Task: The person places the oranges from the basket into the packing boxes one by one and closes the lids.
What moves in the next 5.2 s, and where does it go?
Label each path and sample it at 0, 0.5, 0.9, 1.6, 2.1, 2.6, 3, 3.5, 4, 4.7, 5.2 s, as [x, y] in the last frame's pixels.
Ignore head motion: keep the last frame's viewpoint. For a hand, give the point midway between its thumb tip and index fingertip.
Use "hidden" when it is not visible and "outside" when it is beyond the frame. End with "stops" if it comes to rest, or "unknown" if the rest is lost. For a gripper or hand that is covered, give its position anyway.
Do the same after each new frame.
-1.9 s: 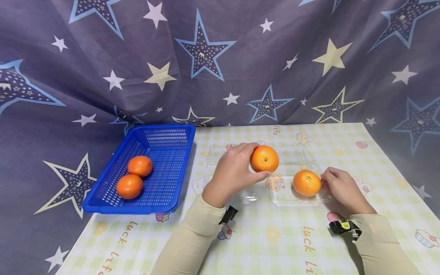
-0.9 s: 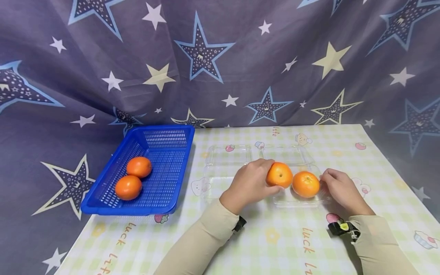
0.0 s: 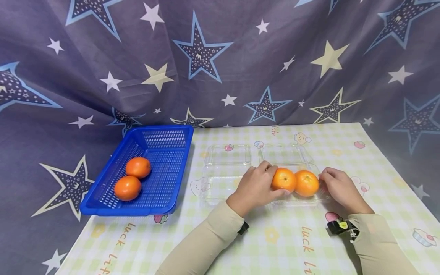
clear plastic clamshell box: [293, 180] [293, 180] [293, 180] [293, 180] [293, 180] [293, 180] [293, 179] [293, 177] [295, 173] stops
left hand: [276, 182] [276, 184] [275, 185] [275, 187] [275, 187] [273, 165] [266, 158] stops
right hand: [313, 175] [314, 176] [314, 176] [314, 176] [314, 176] [314, 168] [313, 162] stops

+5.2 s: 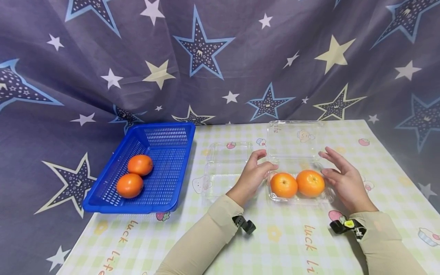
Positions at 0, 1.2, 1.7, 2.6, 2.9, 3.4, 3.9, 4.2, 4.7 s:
clear plastic clamshell box: [297, 170] [298, 176] [298, 180] [299, 175] stops
left hand: [266, 156] [265, 157] [269, 168] [272, 176] [270, 177] [269, 180] [267, 186] [272, 192] [275, 194]
right hand: [316, 158] [325, 156] [324, 160] [322, 172] [320, 176] [322, 177] [322, 186] [322, 190] [323, 190]

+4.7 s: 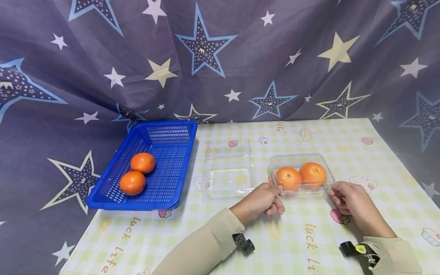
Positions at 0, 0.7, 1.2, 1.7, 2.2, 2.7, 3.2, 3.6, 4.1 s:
orange: [289, 179] [289, 179] [289, 179] [289, 179] [289, 179] [289, 179] [289, 179] [289, 179] [297, 176]
orange: [313, 176] [313, 176] [313, 176] [313, 176] [313, 176] [313, 176] [313, 176] [313, 176] [323, 173]
clear plastic clamshell box: [302, 175] [301, 175] [302, 174] [302, 175] [302, 174] [301, 174] [301, 174] [303, 173] [311, 172]
right hand: [325, 189] [325, 189] [325, 189] [325, 189] [325, 188] [325, 188] [326, 189] [328, 188] [333, 186]

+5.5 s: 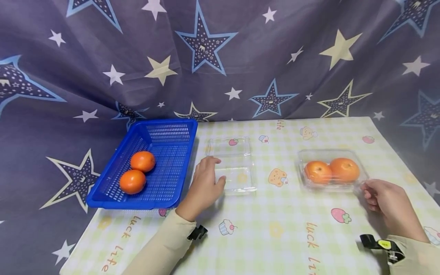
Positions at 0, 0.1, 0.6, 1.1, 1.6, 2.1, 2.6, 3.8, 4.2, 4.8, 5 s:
clear plastic clamshell box: [230, 166] [230, 166] [230, 166] [231, 165] [233, 167] [241, 170] [247, 173] stops
left hand: [217, 168] [214, 168] [207, 169] [207, 169] [209, 172] [217, 175] [222, 177] [220, 176] [204, 166] [173, 146] [166, 142]
right hand: [354, 184] [355, 184] [360, 184] [372, 174] [317, 161] [267, 173] [266, 176] stops

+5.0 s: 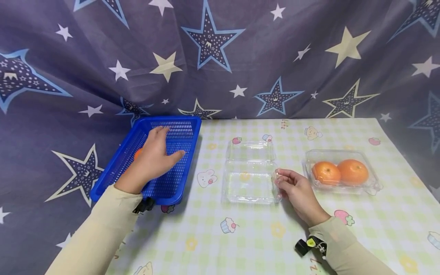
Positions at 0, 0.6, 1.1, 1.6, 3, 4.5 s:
orange: [139, 155] [139, 155] [139, 155] [148, 159] [148, 156] [153, 143]
left hand: [171, 139] [157, 132] [150, 137] [149, 147] [151, 155] [156, 143]

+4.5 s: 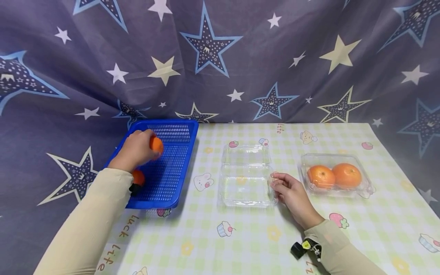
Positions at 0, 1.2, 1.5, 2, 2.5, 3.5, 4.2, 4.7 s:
orange: [153, 146] [162, 137] [164, 137] [170, 133] [176, 132] [201, 139] [217, 146] [227, 155]
left hand: [153, 145] [160, 134] [162, 133] [169, 130] [174, 130] [199, 138] [215, 145] [226, 154]

